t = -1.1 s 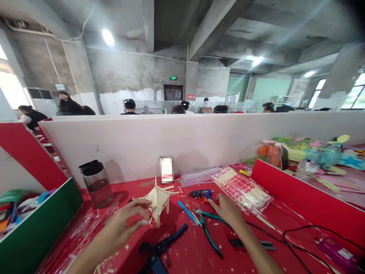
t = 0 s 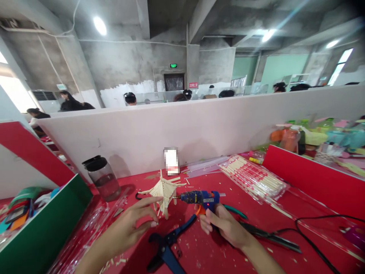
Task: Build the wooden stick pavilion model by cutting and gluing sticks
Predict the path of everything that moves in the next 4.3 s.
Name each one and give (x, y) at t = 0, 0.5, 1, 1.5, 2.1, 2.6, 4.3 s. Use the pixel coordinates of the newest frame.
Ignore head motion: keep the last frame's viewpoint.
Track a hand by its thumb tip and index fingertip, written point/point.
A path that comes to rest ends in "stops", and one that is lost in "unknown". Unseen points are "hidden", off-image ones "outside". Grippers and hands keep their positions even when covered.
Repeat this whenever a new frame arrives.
blue hot glue gun: (203, 199) (196, 210) (195, 209) (193, 210) (195, 213) (195, 212) (195, 206)
right hand: (205, 210)/(204, 217) (192, 212)/(189, 210) (191, 212)/(184, 213) (191, 214)/(186, 215) (193, 216)/(192, 214) (192, 215)/(192, 216) (193, 210)/(190, 217)

